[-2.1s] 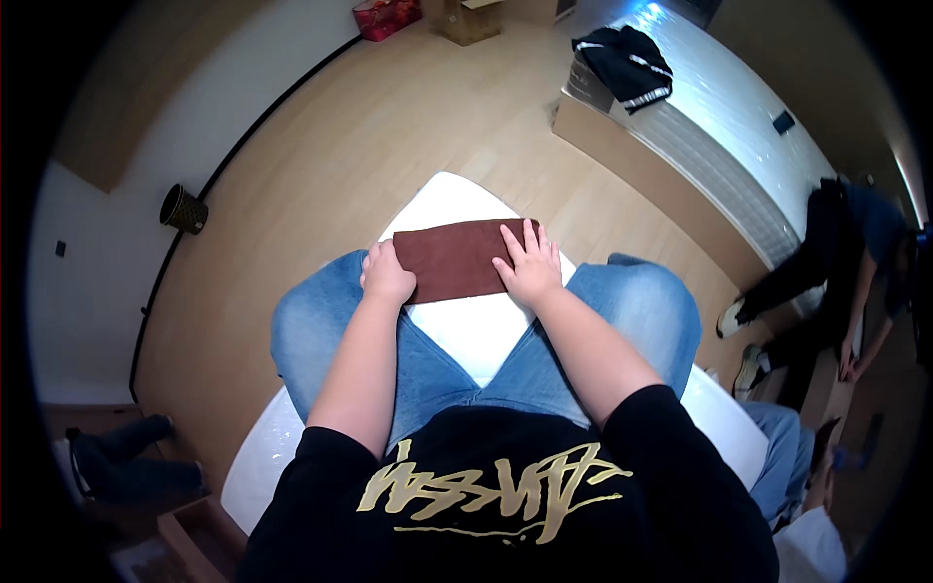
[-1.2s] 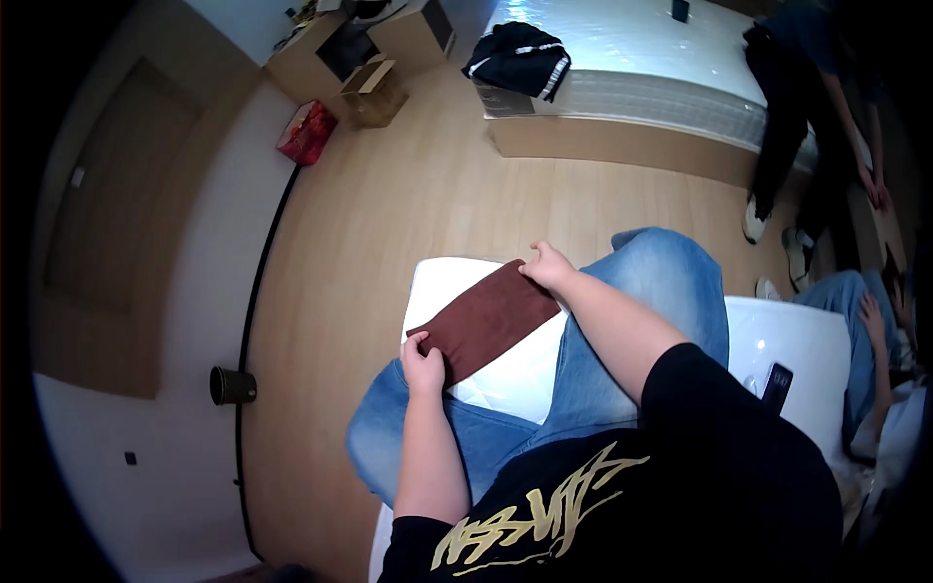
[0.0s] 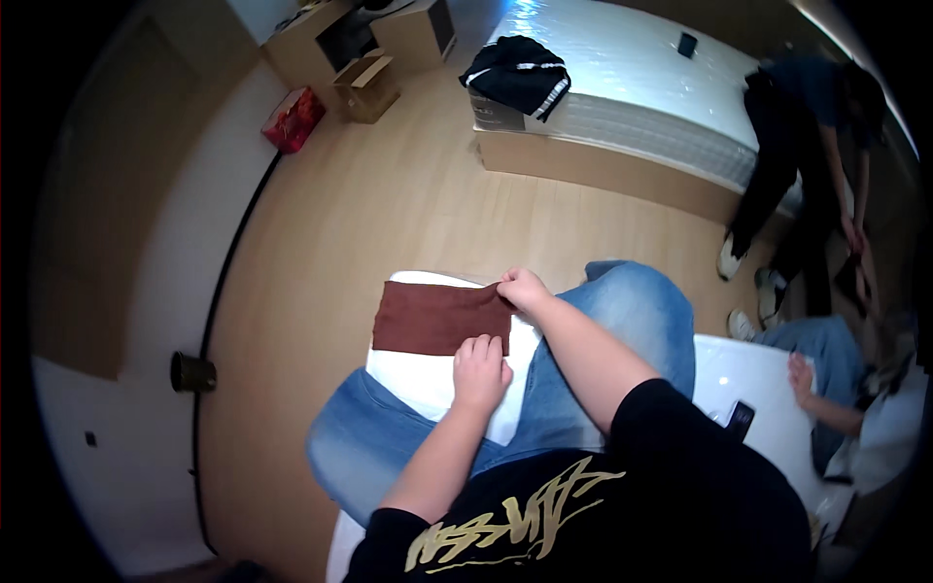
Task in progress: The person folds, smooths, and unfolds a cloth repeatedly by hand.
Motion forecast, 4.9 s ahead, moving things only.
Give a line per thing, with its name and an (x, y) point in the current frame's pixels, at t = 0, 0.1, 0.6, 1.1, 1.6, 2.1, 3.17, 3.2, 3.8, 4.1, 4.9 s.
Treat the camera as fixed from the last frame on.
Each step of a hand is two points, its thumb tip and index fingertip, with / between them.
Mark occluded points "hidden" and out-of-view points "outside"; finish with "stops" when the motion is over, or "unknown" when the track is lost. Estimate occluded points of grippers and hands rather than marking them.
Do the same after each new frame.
brown cloth: (442, 318) (436, 320) (441, 320) (440, 330) (445, 343) (436, 340) (428, 333) (428, 333) (453, 355) stops
left hand: (502, 361)/(497, 342) (499, 361)/(496, 347) (495, 369)/(492, 362) (444, 364)/(453, 362) (458, 378)/(465, 376) (417, 360)/(424, 355) (470, 360)/(431, 335) (472, 363)/(433, 337) (428, 362)/(421, 355) (431, 362)/(425, 357) (455, 389)/(447, 384)
right hand: (499, 290)/(498, 287) (498, 296)/(497, 284) (502, 302)/(500, 284) (496, 323)/(485, 316) (500, 319)/(501, 319) (441, 294)/(442, 292) (434, 333)/(426, 298) (437, 335)/(430, 299) (464, 345)/(454, 317) (462, 347)/(456, 333) (484, 371)/(482, 362)

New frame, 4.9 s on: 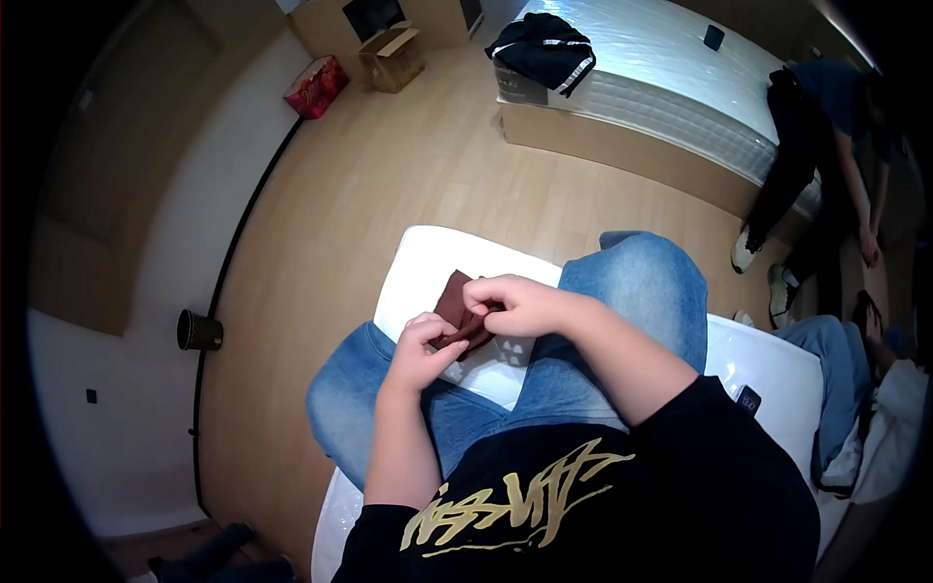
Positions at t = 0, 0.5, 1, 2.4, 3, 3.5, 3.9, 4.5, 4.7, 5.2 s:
brown cloth: (462, 310) (464, 311) (465, 290) (477, 300) stops
left hand: (462, 344)/(455, 338) (377, 311)/(375, 307) (404, 360)/(406, 350) (406, 312)/(390, 301) (489, 322)/(478, 286) (486, 323)/(474, 287) (478, 319)/(455, 284) (411, 305)/(393, 300) (413, 303)/(401, 304) (416, 308)/(410, 305)
right hand: (494, 322)/(493, 312) (523, 266)/(518, 253) (548, 315)/(553, 299) (529, 255)/(540, 244) (533, 260)/(536, 251) (484, 310)/(483, 269) (486, 309)/(484, 267) (493, 307)/(490, 265) (497, 305)/(492, 261) (450, 359)/(428, 346)

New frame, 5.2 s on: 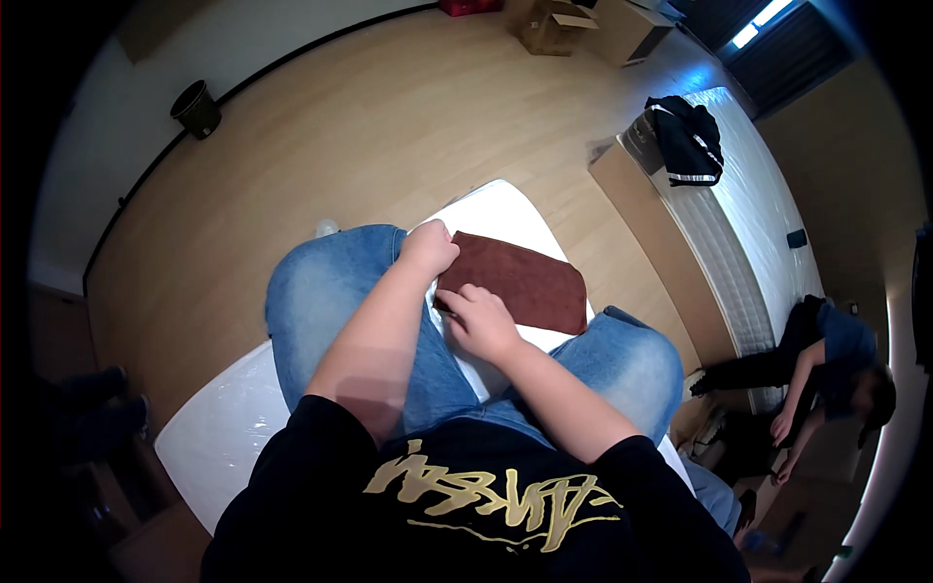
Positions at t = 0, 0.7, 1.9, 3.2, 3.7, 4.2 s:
brown cloth: (512, 283) (515, 283) (508, 282) (532, 293) (531, 294) (527, 281)
left hand: (449, 249)/(444, 243) (456, 250)/(451, 244) (433, 256)/(426, 246) (545, 254)/(538, 236) (556, 258)/(549, 243) (546, 292)/(552, 268)
right hand: (457, 320)/(445, 295) (454, 310)/(457, 299) (456, 317)/(464, 315) (543, 320)/(549, 323) (558, 321)/(555, 323) (557, 327)/(552, 324)

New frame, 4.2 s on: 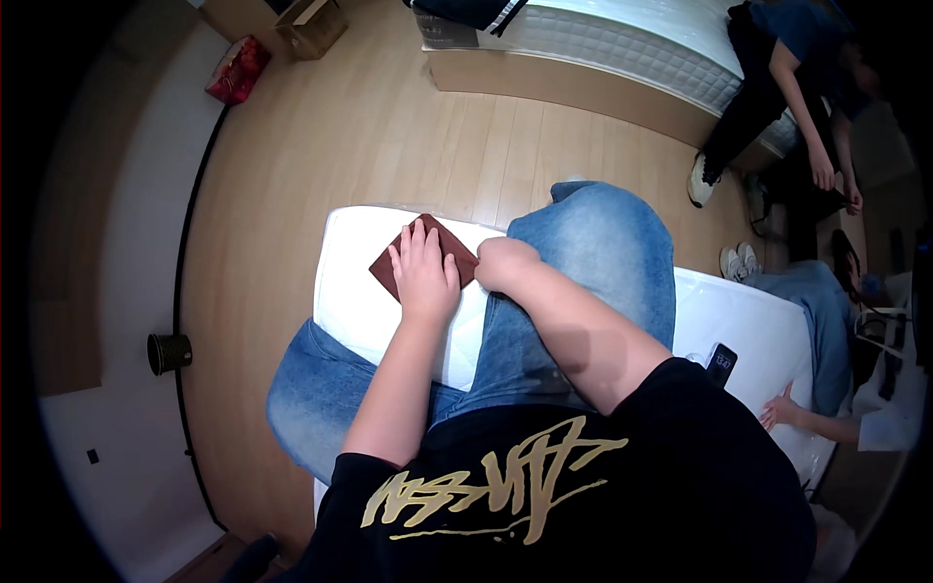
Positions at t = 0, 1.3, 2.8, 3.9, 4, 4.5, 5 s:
brown cloth: (424, 262) (422, 262) (425, 294) stops
left hand: (446, 256)/(433, 232) (453, 262)/(424, 228) (409, 303)/(378, 274) (408, 299)/(382, 278) (408, 299)/(382, 278) (377, 293)/(371, 290) (391, 288)/(379, 285)
right hand: (487, 270)/(486, 268) (483, 262)/(489, 259) (439, 294)/(453, 263) (439, 287)/(452, 261) (440, 283)/(453, 262) stops

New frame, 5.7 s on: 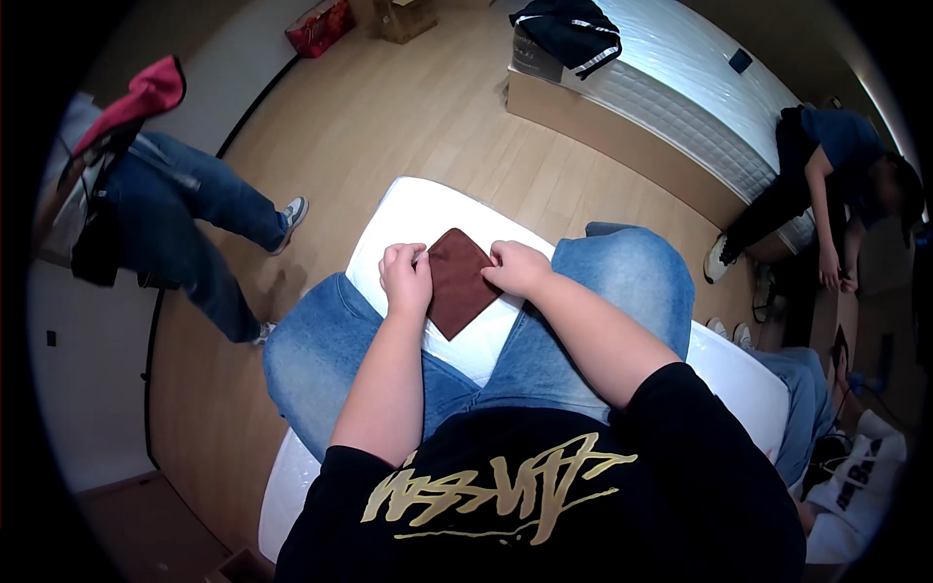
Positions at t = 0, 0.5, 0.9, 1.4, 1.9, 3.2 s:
brown cloth: (458, 283) (459, 283) (461, 284) (463, 288) (472, 266) (454, 274)
left hand: (425, 257)/(422, 251) (430, 259)/(426, 257) (438, 257)/(434, 254) (454, 270)/(451, 262) (422, 272)/(421, 259) (376, 336)/(385, 331)
right hand: (488, 272)/(499, 267) (489, 271)/(502, 267) (482, 257)/(481, 238) (482, 261)/(479, 254) (522, 236)/(523, 233) (551, 299)/(540, 296)

